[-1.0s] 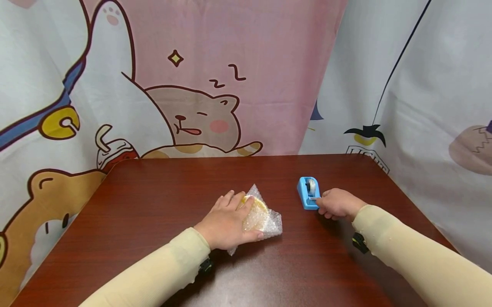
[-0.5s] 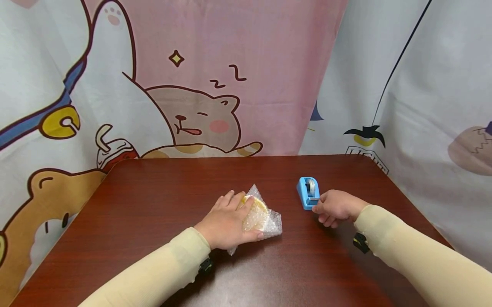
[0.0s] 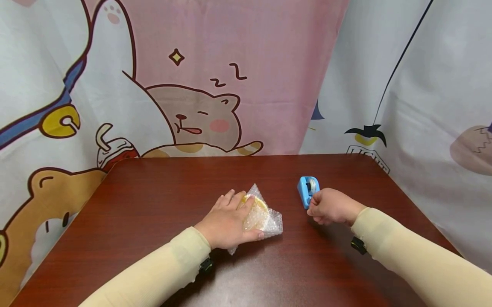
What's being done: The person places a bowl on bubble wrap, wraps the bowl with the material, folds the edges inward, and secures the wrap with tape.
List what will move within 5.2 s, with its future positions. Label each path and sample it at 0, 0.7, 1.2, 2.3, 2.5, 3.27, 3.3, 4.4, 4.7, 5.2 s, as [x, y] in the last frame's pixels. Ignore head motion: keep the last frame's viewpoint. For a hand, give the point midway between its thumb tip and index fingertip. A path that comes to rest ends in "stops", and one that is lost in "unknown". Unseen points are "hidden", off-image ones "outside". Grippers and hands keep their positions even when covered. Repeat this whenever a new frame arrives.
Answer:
strip of clear tape: [311, 200] [302, 207] [290, 208] [260, 211] [258, 212] hidden hidden hidden hidden hidden
right hand: [316, 216] [308, 215] [297, 214] [268, 218] [266, 219] [259, 223] stops

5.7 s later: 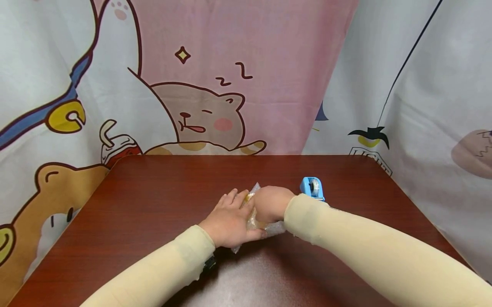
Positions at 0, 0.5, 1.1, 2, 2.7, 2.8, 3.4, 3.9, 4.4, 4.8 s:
right hand: [262, 219] [267, 217] [270, 216] [270, 207] [268, 204] stops

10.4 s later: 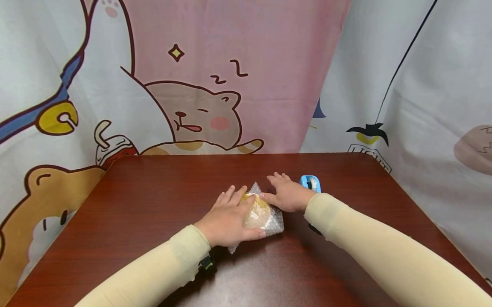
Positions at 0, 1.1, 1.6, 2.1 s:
left hand: [266, 213] [258, 198] [246, 189] [232, 180]

